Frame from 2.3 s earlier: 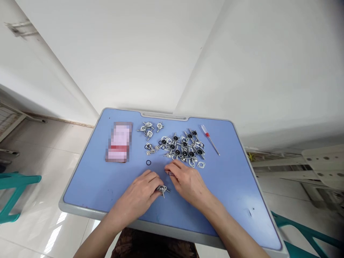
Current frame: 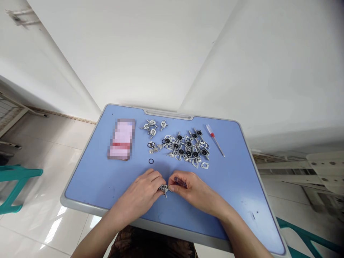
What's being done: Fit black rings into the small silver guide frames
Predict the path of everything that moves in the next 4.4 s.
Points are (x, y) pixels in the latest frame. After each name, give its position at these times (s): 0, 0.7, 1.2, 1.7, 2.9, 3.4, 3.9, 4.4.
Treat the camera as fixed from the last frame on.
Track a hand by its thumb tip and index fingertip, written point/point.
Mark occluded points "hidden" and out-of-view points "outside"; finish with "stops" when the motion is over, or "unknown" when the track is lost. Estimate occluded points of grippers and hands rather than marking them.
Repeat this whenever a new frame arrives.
small metal screwdriver: (181, 183) (183, 182) (181, 187) (189, 206) (190, 192) (193, 184) (195, 189) (191, 190)
right hand: (171, 184)/(172, 190) (174, 183)/(173, 187) (168, 185)/(172, 192) (184, 214)/(182, 208) (185, 190)/(182, 194) (184, 181)/(183, 185) (187, 188)/(187, 189) (184, 188)/(184, 191)

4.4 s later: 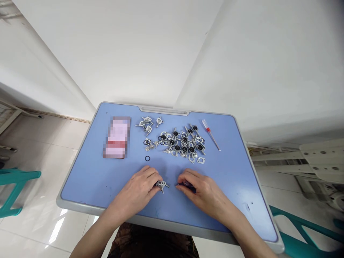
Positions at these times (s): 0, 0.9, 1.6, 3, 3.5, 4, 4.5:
small metal screwdriver: (188, 185) (177, 190) (174, 197) (177, 167) (173, 175) (171, 175) (171, 179)
right hand: (181, 184)/(181, 186) (177, 182)/(170, 185) (174, 185)/(165, 186) (178, 170)/(175, 167) (175, 172)/(171, 171) (173, 175)/(169, 176) (171, 182)/(164, 176)

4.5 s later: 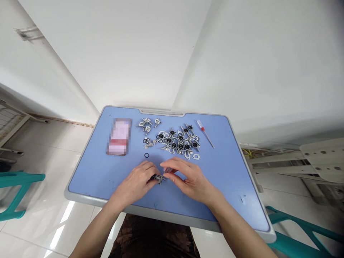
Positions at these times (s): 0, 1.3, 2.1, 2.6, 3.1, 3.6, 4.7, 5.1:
right hand: (168, 173)/(161, 168) (168, 176)/(159, 168) (168, 177)/(161, 175) (167, 177)/(159, 170) (168, 177)/(158, 168) (166, 176)/(160, 169) (167, 176)/(163, 175) (166, 174)/(161, 172)

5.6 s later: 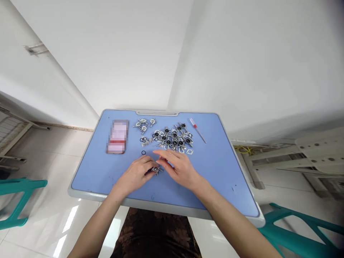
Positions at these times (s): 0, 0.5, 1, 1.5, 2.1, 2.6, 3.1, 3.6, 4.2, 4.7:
silver guide frame assembly: (156, 170) (159, 158) (158, 156) (157, 160) (153, 158) stops
small metal screwdriver: (163, 162) (166, 151) (164, 149) (163, 151) (159, 154) (159, 157) (160, 155) (158, 156) stops
left hand: (156, 170)/(159, 169) (157, 158)/(161, 157) (156, 157)/(159, 156) (156, 161)/(158, 159) (153, 160)/(155, 156) (152, 160)/(152, 156) (153, 160)/(153, 157) stops
right hand: (160, 160)/(153, 152) (166, 145)/(160, 135) (163, 142)/(160, 132) (162, 145)/(159, 136) (158, 148)/(152, 139) (160, 153)/(148, 146) (157, 151)/(156, 149) (159, 151)/(153, 142) (159, 150)/(156, 144) (158, 149)/(151, 140)

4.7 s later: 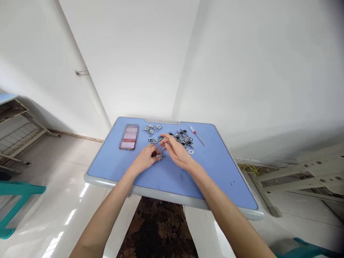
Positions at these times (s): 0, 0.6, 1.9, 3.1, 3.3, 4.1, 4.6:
small metal screwdriver: (164, 149) (164, 149) (177, 140) hidden hidden hidden hidden
left hand: (160, 157)/(159, 156) (160, 158)/(159, 157) (165, 161)/(163, 156) (150, 152)/(154, 153) (149, 150)/(152, 151) (148, 147)/(152, 147) (149, 147)/(153, 147)
right hand: (165, 144)/(159, 137) (162, 145)/(160, 140) (177, 134)/(178, 132) (188, 146)/(181, 146) (184, 144)/(179, 145) (169, 142)/(167, 144) (169, 142)/(168, 144)

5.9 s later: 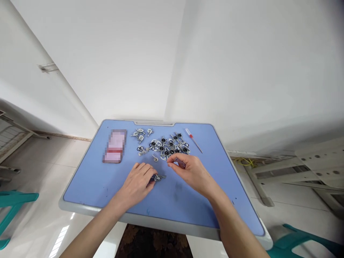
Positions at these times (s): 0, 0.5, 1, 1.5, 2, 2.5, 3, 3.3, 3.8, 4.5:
silver guide frame assembly: (157, 178) (159, 178) (161, 181) (161, 180) (164, 179) (163, 181) (163, 184) (163, 184) (164, 185) (164, 187)
small metal screwdriver: (180, 163) (175, 169) (183, 177) (175, 187) (187, 180) (188, 177) (187, 176) (186, 177) (185, 178) (179, 183)
left hand: (153, 178)/(158, 176) (159, 183)/(160, 170) (161, 182)/(160, 177) (158, 180)/(161, 180) (161, 181)/(165, 181) (160, 182)/(163, 182) (161, 183)/(162, 178) (162, 182)/(163, 179) (162, 183)/(164, 182) (161, 184)/(163, 183)
right hand: (170, 163)/(168, 165) (170, 169)/(167, 173) (179, 176)/(175, 180) (177, 184)/(167, 183) (176, 177)/(173, 181) (175, 176)/(174, 180) (174, 174)/(173, 179) (173, 173)/(172, 179) (174, 174)/(172, 180) (172, 181)/(166, 185)

